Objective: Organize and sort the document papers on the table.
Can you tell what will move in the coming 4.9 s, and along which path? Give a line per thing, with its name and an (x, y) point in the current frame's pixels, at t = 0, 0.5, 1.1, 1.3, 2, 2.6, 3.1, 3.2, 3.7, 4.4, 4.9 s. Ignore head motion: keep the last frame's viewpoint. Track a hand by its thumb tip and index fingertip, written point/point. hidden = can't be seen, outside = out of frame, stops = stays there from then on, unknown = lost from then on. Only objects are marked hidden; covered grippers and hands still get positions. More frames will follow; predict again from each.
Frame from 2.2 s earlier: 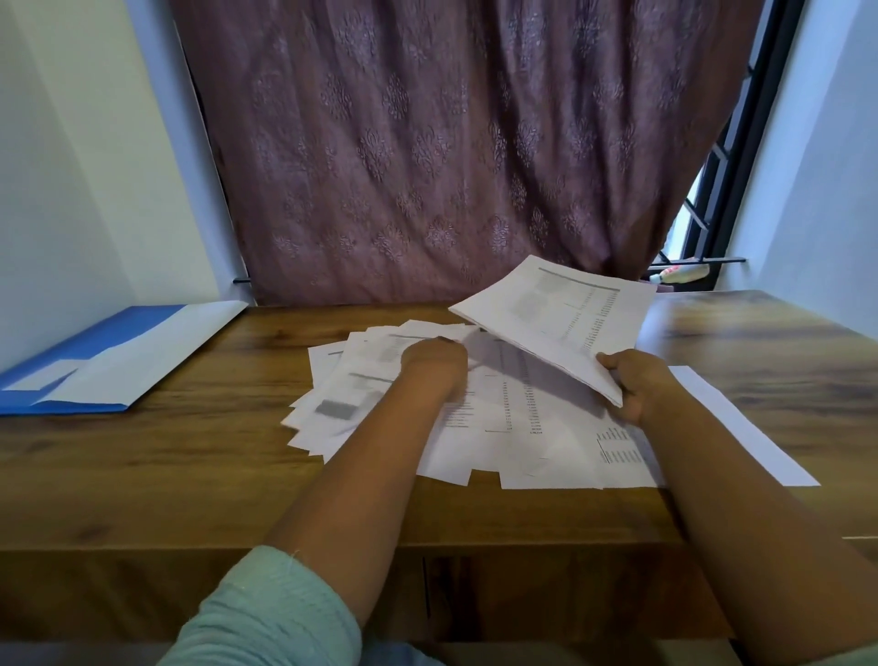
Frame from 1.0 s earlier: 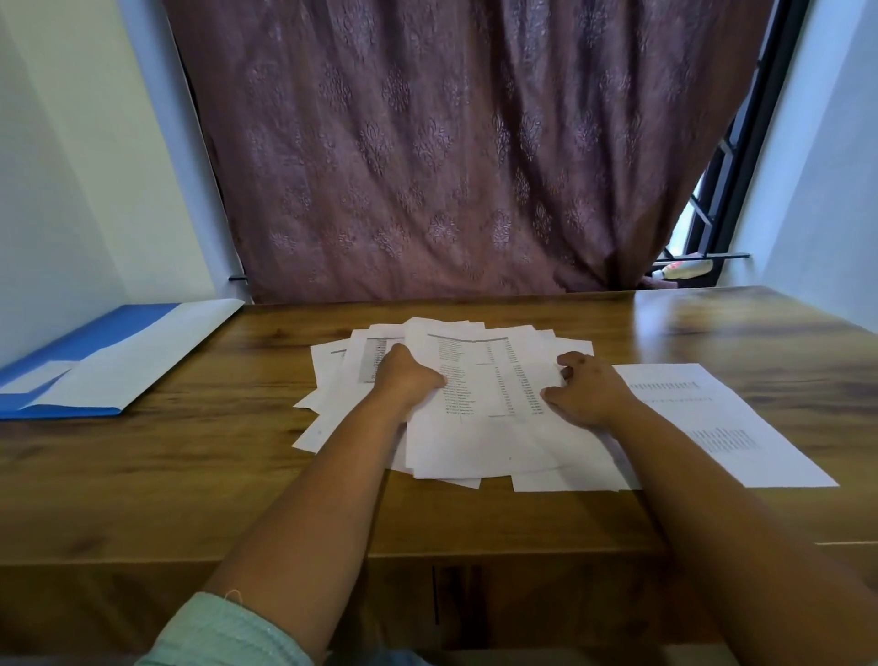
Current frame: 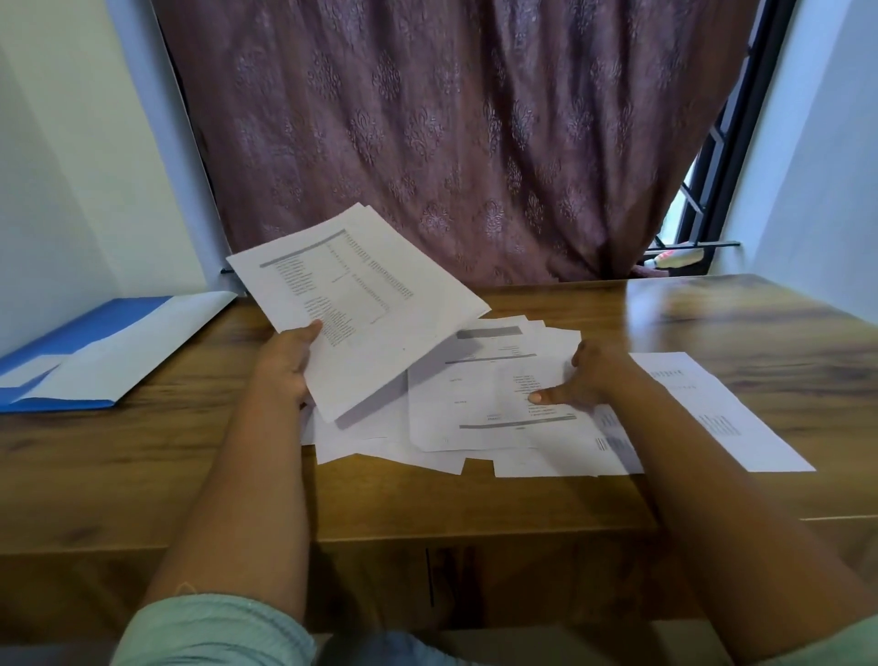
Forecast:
stack of printed papers: (354, 299) (398, 307) (393, 303) (392, 304) (410, 336) (468, 386) (526, 325) (553, 334) (608, 406) (612, 410) (634, 425)
printed sheet with dark bars: (494, 398) (494, 399) (494, 400) (494, 401) (535, 376) hidden hidden hidden hidden hidden hidden
left hand: (330, 328)/(330, 321) (367, 328)/(369, 319) (363, 323)/(363, 314) (363, 323)/(364, 313) (373, 338)/(376, 329) (425, 362)/(438, 347) (476, 312)/(478, 296) (504, 314)/(504, 302) (521, 387)/(506, 376) (567, 382)/(524, 354) (626, 383)/(582, 358)
right hand: (525, 396)/(573, 361) (533, 395)/(572, 370) (534, 399)/(570, 370) (533, 398)/(567, 362) (569, 375)/(568, 344) (571, 293)/(572, 274) (593, 336)/(598, 357) (617, 347)/(612, 362) (681, 413)/(703, 382) (655, 439)/(668, 455) (677, 445)/(750, 397)

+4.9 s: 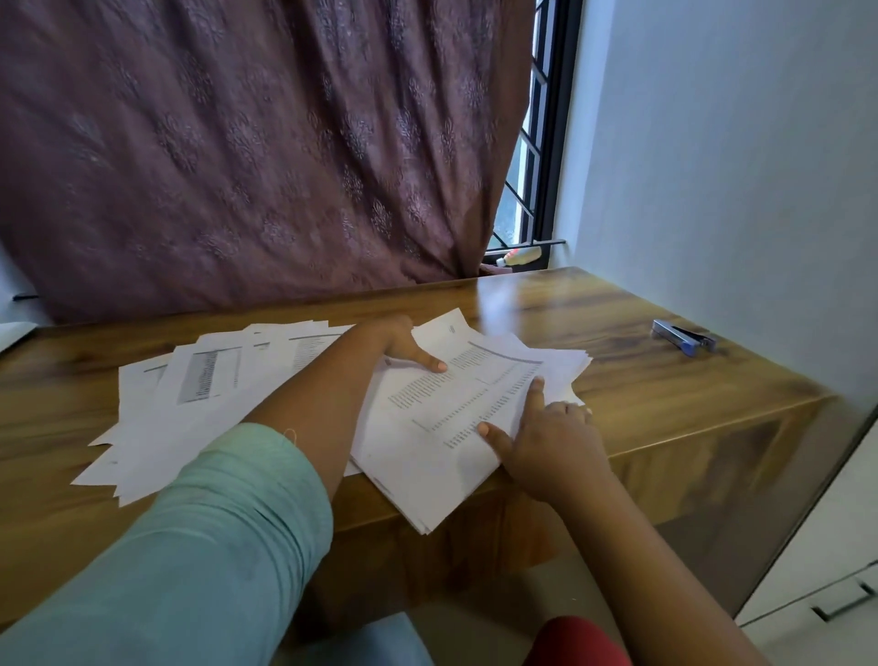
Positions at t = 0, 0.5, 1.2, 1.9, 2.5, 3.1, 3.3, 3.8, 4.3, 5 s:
stack of printed papers: (460, 409) (475, 392) (526, 251) (469, 192) (403, 230) (352, 395) (339, 397) (340, 396) (305, 263) (317, 278)
left hand: (453, 372)/(423, 354) (472, 368)/(463, 348) (422, 315)/(416, 338) (380, 168)/(367, 167) (297, 184)/(314, 189) (295, 379)/(292, 386) (281, 372)/(265, 383) (276, 396)/(265, 377) (230, 284)/(206, 262) (227, 303)/(223, 294)
right hand: (482, 421)/(540, 372) (519, 381)/(544, 380) (596, 226)/(590, 203) (570, 171)/(596, 147) (481, 222)/(494, 210) (406, 369)/(428, 351) (379, 371)/(422, 368) (377, 375)/(416, 378) (387, 270)/(394, 260) (383, 306)/(402, 287)

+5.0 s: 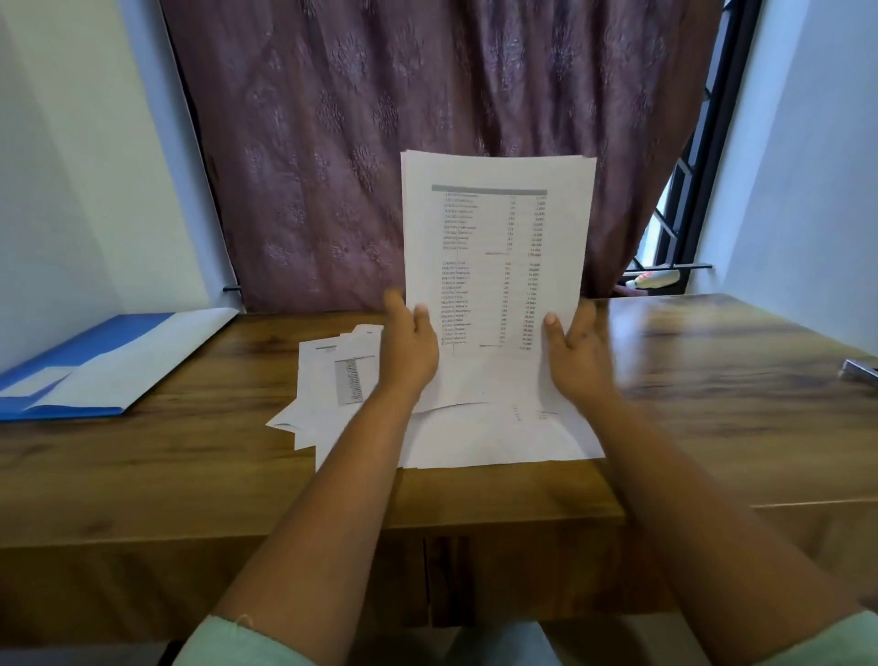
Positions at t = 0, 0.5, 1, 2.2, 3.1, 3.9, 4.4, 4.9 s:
stack of printed papers: (494, 286) (410, 401) (388, 389) (410, 359) (403, 387) (406, 389) (539, 314) (502, 404)
left hand: (420, 302)/(413, 294) (360, 410)/(346, 411) (332, 396)/(315, 393) (328, 380)/(315, 388) (325, 378)/(314, 379) (327, 376)/(318, 380) (402, 334)/(393, 364) (459, 368)/(421, 354)
right hand: (553, 316)/(568, 300) (484, 403)/(492, 386) (439, 385)/(464, 376) (472, 378)/(471, 361) (451, 393)/(450, 347) (449, 373)/(453, 368) (571, 338)/(567, 347) (549, 382)/(562, 367)

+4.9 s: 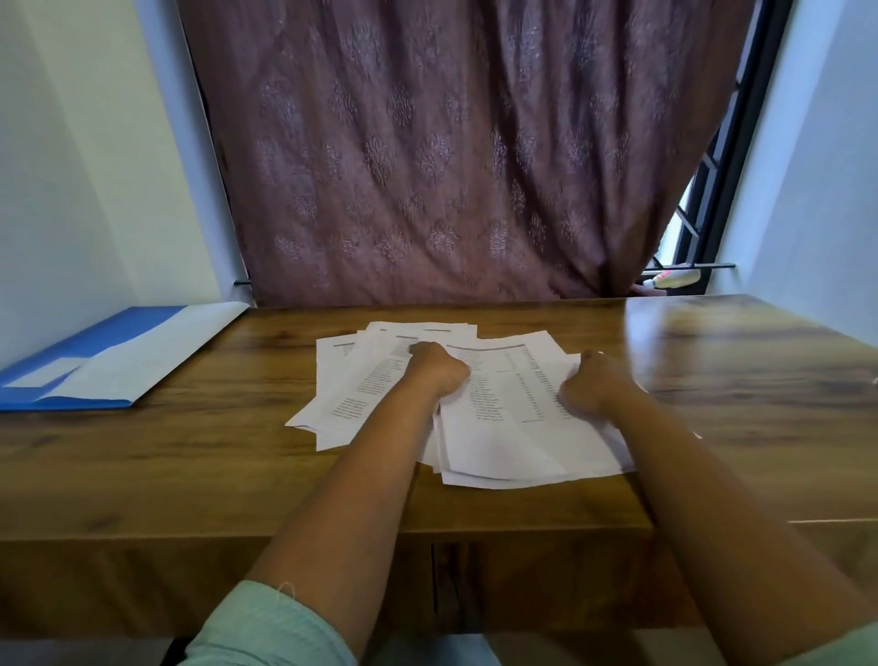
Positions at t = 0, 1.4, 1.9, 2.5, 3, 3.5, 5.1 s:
stack of printed papers: (514, 405) hidden hidden (542, 333) (531, 357) (529, 452) (529, 326)
sheet with gray square: hidden (551, 409) (566, 408) (529, 469) (529, 480) (562, 555) hidden
pile of loose printed sheets: (364, 382) (364, 382) (364, 382) (383, 382) (359, 379) (359, 379) (470, 426)
left hand: (470, 367)/(431, 352) (541, 460)/(514, 412) (482, 427)/(504, 400) (408, 398)/(413, 361) (443, 421)/(402, 401) (396, 416)/(388, 416) (424, 454)/(419, 418)

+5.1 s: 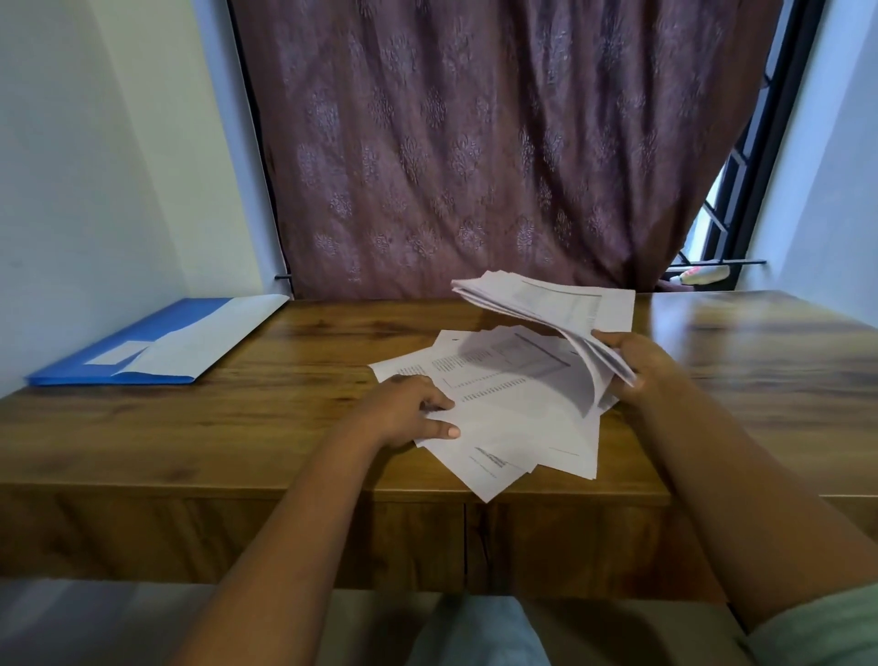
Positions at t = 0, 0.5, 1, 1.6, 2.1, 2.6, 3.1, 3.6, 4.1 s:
stack of printed papers: (556, 313) (526, 391) (512, 413) (533, 435) (517, 438) (535, 208) (534, 277) (529, 268) (548, 261)
pile of loose printed sheets: (501, 401) (479, 450) hidden hidden hidden hidden hidden hidden hidden
left hand: (457, 428)/(451, 398) (395, 333)/(404, 347) (465, 368)/(438, 358) (485, 387)/(461, 373) (462, 373)/(462, 360) (459, 162)/(385, 105) (473, 273)/(458, 268) (460, 251)/(459, 261) (396, 253)/(423, 279)
right hand: (589, 336)/(584, 339) (572, 379)/(585, 360) (573, 368)/(592, 375) (578, 399)/(584, 387) (562, 386)/(598, 369) (617, 214)/(650, 194) (602, 275)/(622, 268) (586, 270)/(606, 259) (596, 298)/(608, 280)

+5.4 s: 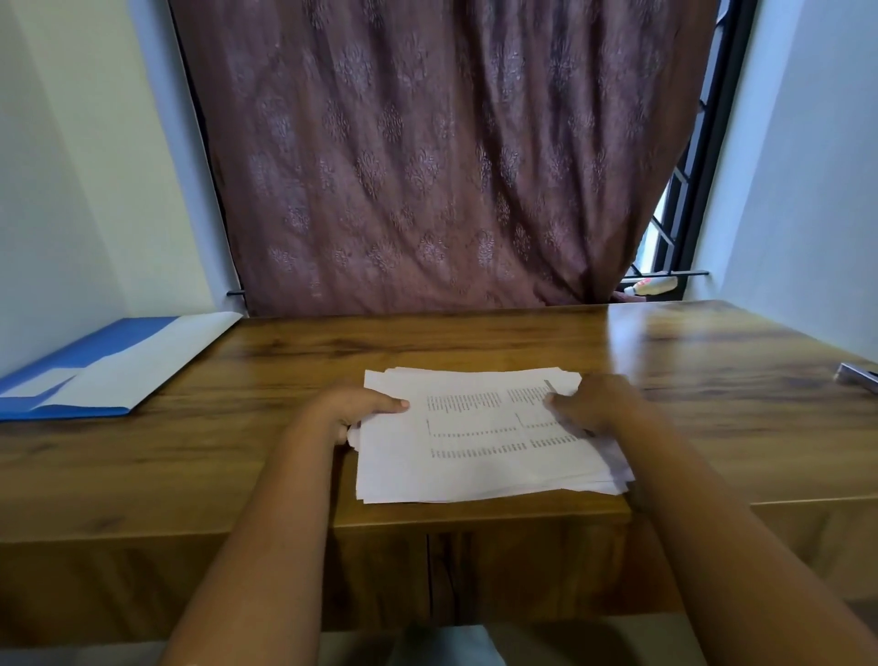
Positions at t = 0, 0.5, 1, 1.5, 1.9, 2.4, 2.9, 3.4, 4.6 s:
stack of printed papers: (483, 433) (498, 313) (503, 330) (501, 305) (490, 344) (495, 341) (515, 283) (500, 300) (505, 319)
left hand: (410, 415)/(399, 415) (404, 299)/(384, 273) (414, 329)/(391, 311) (392, 313)/(376, 298) (393, 326)/(362, 300) (492, 273)/(461, 200) (451, 233)/(430, 221) (453, 341)/(410, 311) (423, 360)/(418, 342)
right hand: (545, 395)/(576, 415) (595, 305)/(609, 297) (592, 334)/(607, 321) (593, 321)/(623, 298) (579, 352)/(590, 328) (567, 287)/(558, 270) (571, 293)/(590, 277) (577, 317)/(572, 312) (561, 338)/(573, 324)

